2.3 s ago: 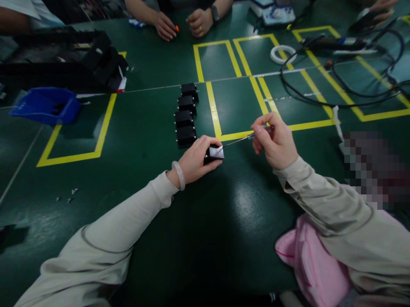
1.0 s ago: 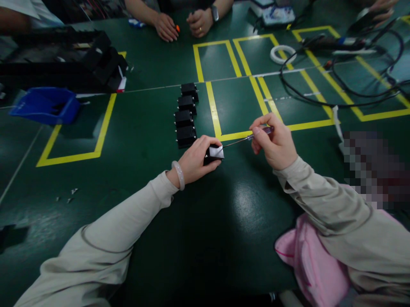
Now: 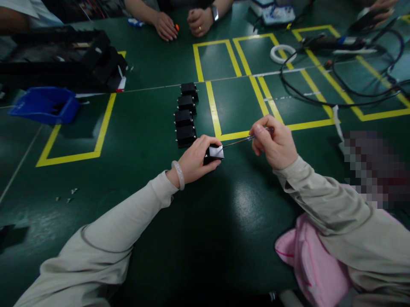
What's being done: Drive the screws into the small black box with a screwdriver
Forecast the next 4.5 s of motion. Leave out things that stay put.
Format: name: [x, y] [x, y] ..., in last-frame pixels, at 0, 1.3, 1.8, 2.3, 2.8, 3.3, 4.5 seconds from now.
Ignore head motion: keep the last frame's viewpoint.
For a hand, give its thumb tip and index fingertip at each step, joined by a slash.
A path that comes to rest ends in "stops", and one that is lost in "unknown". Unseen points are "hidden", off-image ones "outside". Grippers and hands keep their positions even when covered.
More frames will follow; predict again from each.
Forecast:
right hand: [253, 125]/[255, 135] [253, 124]/[257, 132] [251, 125]/[257, 128] stops

